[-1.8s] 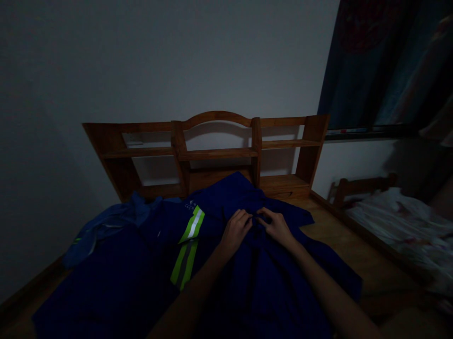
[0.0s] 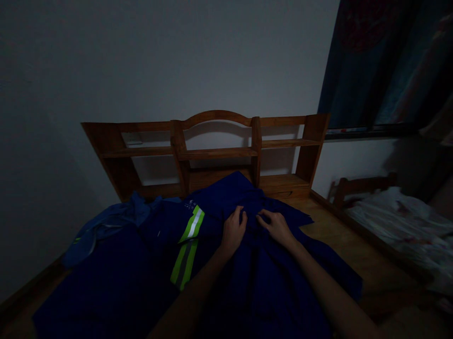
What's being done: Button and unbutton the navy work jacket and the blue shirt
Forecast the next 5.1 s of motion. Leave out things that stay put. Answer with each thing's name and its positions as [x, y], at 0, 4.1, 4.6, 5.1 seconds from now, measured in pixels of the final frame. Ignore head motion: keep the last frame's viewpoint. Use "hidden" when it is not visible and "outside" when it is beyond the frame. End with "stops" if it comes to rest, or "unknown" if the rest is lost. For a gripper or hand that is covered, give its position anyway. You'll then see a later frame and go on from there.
navy work jacket with reflective stripes: [212, 262] hidden hidden [88, 251]

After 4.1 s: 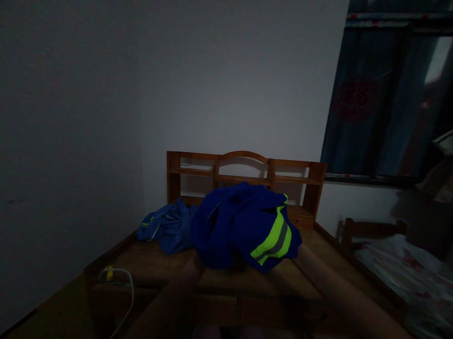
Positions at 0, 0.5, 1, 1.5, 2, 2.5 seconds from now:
navy work jacket with reflective stripes: hidden hidden [178, 221] [166, 222] [173, 222] [173, 222]

